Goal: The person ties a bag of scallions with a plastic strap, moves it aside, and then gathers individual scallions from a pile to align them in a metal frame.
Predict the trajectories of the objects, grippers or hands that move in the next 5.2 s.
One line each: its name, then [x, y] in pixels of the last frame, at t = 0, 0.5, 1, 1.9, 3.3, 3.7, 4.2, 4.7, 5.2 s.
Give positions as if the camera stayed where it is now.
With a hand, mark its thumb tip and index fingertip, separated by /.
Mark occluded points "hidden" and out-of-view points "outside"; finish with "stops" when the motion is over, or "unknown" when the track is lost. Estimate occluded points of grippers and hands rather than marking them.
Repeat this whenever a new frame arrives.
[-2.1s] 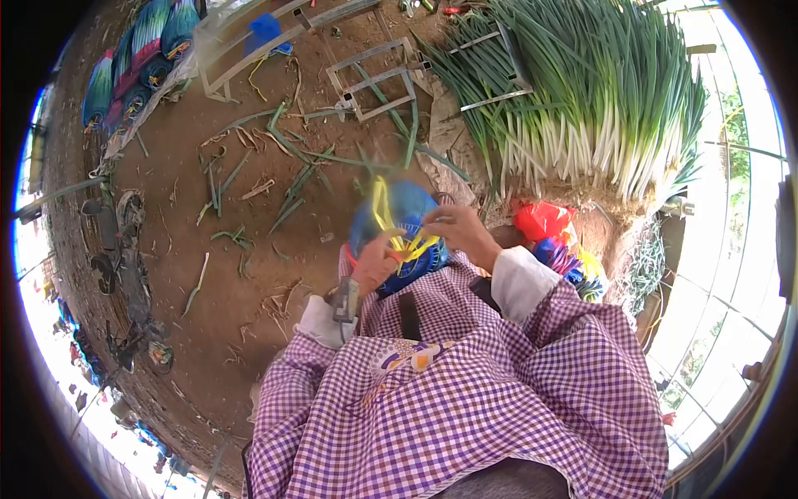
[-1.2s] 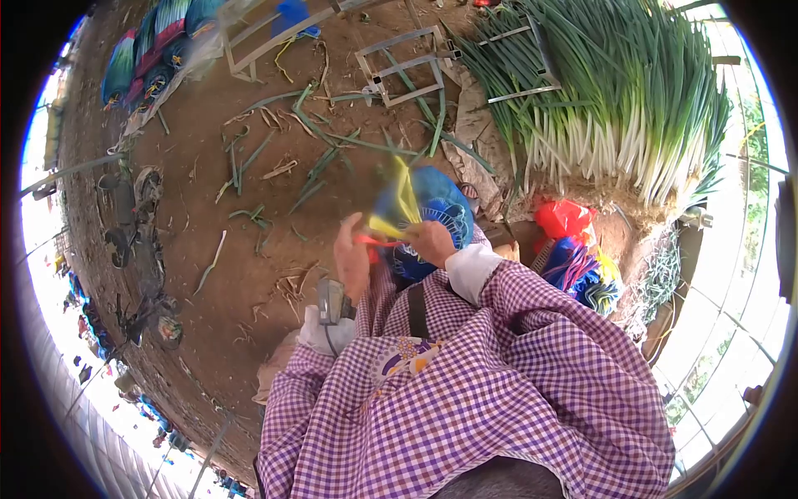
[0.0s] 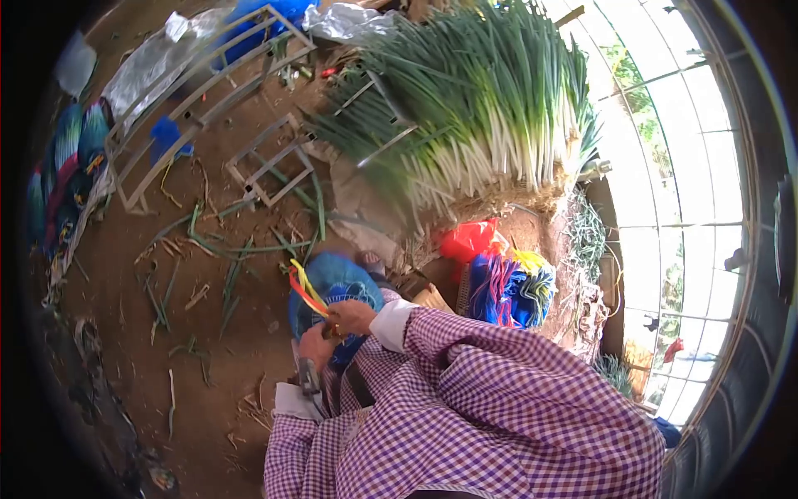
left hand: [345, 335]/[334, 326] [340, 331]/[337, 322] [339, 333]/[335, 332] [332, 329]/[336, 330] [315, 338]/[295, 315] [317, 334]/[290, 306] [326, 340]/[301, 312] [339, 345]/[310, 312] unknown
right hand: [326, 319]/[330, 315] [331, 320]/[341, 316] [345, 330]/[340, 323] [348, 342]/[345, 331] [369, 320]/[369, 306] [333, 345]/[339, 318] [347, 341]/[346, 327] [359, 338]/[357, 326] [352, 343]/[359, 330]

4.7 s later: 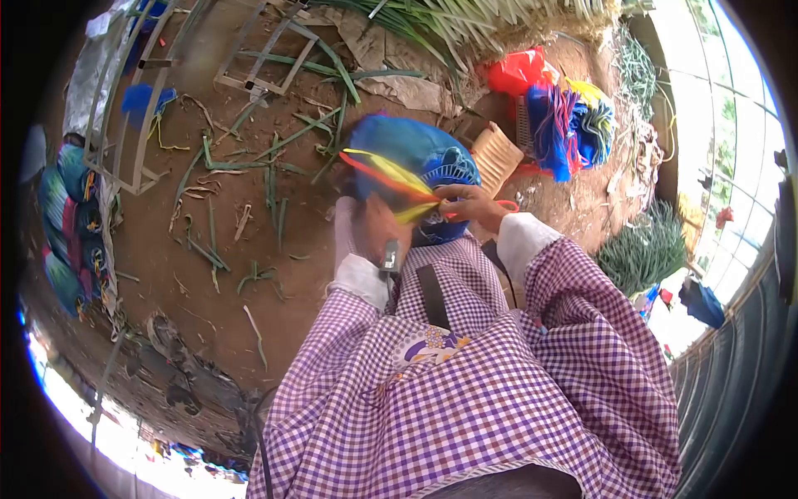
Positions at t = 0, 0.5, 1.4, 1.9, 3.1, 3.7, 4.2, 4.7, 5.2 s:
blue mesh bag of scallions with yellow and red ties: [409, 172] [403, 167] [451, 176] [445, 174] [442, 175] [441, 165] [444, 175] [439, 201] [470, 269]
right hand: [443, 208]/[435, 193] [434, 216]/[438, 196] [486, 219]/[490, 216] [490, 210]/[492, 218] [510, 218]/[509, 216] [513, 216]/[511, 217] [507, 231]/[510, 231] [495, 247]/[496, 242] [539, 311]/[531, 316]

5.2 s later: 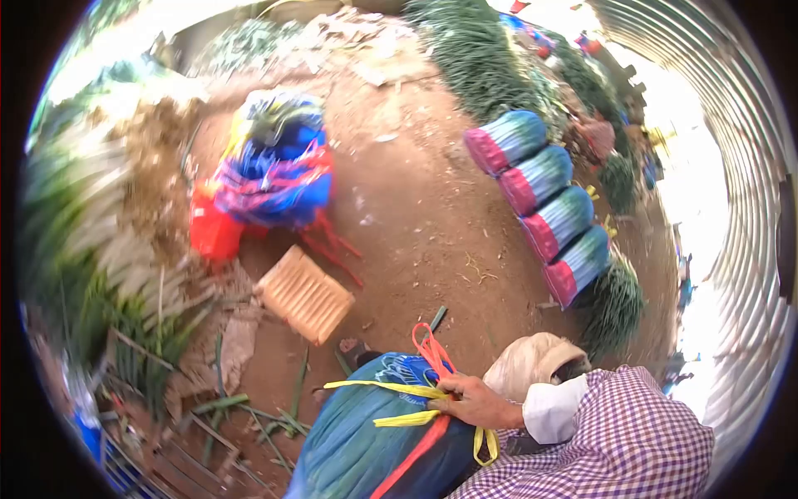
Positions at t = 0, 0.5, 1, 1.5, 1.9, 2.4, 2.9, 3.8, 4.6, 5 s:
blue mesh bag of scallions with yellow and red ties: [368, 437] [444, 427] [534, 341] [560, 251] [556, 197] [551, 156] [552, 128] [502, 116] [489, 145] [488, 152]
left hand: [269, 410]/[283, 407] [294, 389]/[301, 387] [383, 320]/[376, 326] [427, 200]/[418, 216] [441, 122]/[432, 139] [451, 94]/[442, 108] [444, 119]/[442, 131] [425, 159]/[427, 165] [538, 275]/[534, 281] [535, 309]/[530, 309]
right hand: [428, 408]/[441, 402] [592, 390]/[585, 388] [643, 312]/[635, 319] [650, 243]/[643, 248] [634, 208]/[628, 210] [619, 167]/[613, 167] [608, 100]/[605, 103] [514, 120]/[520, 125] [508, 122]/[509, 123] [506, 117]/[505, 115]

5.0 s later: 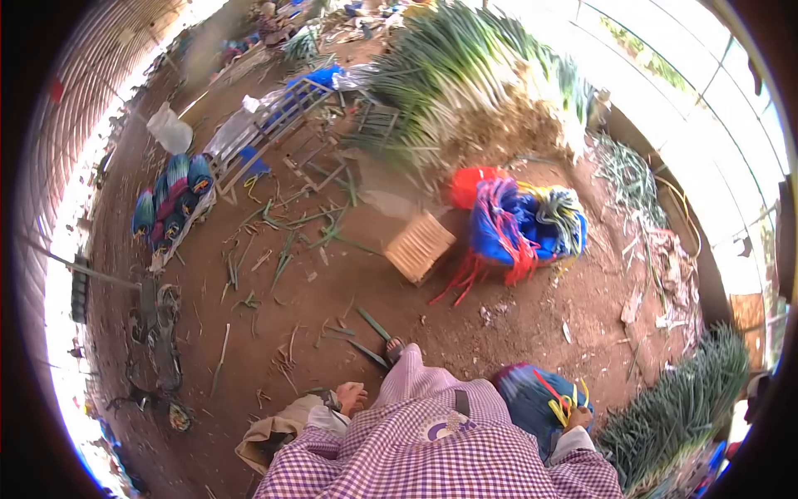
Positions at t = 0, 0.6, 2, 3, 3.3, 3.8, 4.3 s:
blue mesh bag of scallions with yellow and red ties: [539, 402] hidden hidden [433, 229] stops
small square-tube metal frame stand: [314, 160] [314, 160] [314, 160] [314, 154] [310, 158] [320, 144] [336, 154]
left hand: [361, 384]/[364, 386] [285, 334]/[291, 337] [279, 154]/[276, 154] [295, 165]/[296, 165] [286, 157]/[287, 161] [299, 152]/[299, 155] [350, 176]/[351, 170]
right hand: [573, 406]/[576, 405] [427, 306]/[432, 304] [369, 193]/[377, 201] [332, 155]/[337, 163] [357, 148]/[365, 156] [442, 124]/[446, 130] [442, 141]/[446, 146]

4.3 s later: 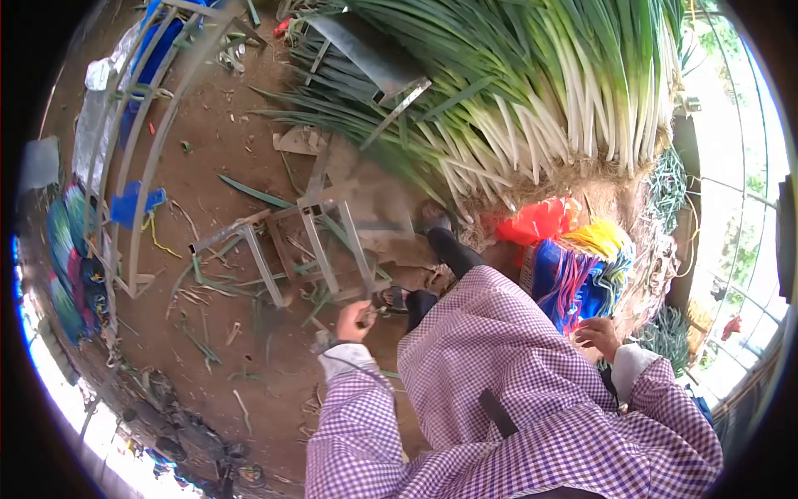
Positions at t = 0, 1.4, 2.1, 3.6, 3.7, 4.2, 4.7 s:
small square-tube metal frame stand: [305, 243] [345, 252] [340, 281] stops
left hand: [372, 317]/[369, 303] [386, 300]/[397, 293] [376, 301]/[370, 296] [424, 346]/[408, 337] [424, 347]/[408, 338] [423, 356]/[406, 348] [421, 332]/[406, 324]
right hand: [582, 330]/[580, 327] [516, 285]/[517, 283] [439, 210]/[442, 206] [526, 270]/[528, 268] [528, 270]/[530, 268] [532, 268]/[533, 266] [556, 223]/[548, 216]

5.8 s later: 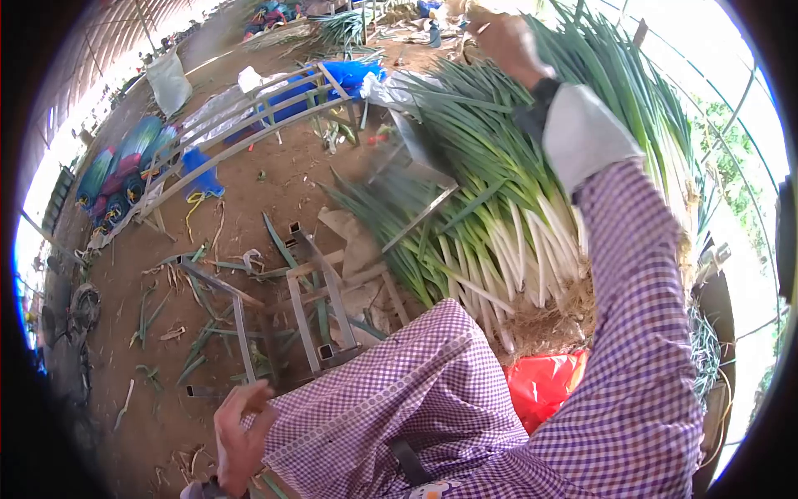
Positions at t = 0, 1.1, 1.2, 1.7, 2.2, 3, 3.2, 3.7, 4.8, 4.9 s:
metal end plate with two prongs: [418, 162] [409, 154] [410, 147] [457, 113] [499, 232] [508, 249] [510, 248] [494, 245] [437, 267] [427, 268]
left hand: [273, 416]/[263, 386] [322, 322]/[316, 299] [325, 319]/[319, 299] [308, 321]/[306, 306] [338, 367]/[331, 343] [355, 393]/[349, 350] [351, 396]/[346, 351] [346, 395]/[344, 352] [345, 350]/[328, 321] [345, 340]/[334, 321]
right hand: [476, 38]/[468, 30] [409, 141]/[411, 142] [413, 136]/[414, 138] [474, 107]/[473, 98] [518, 241]/[518, 230] [525, 260]/[525, 244] [526, 259]/[527, 244] [510, 261]/[509, 244] [452, 284]/[450, 266] [441, 292]/[443, 269]

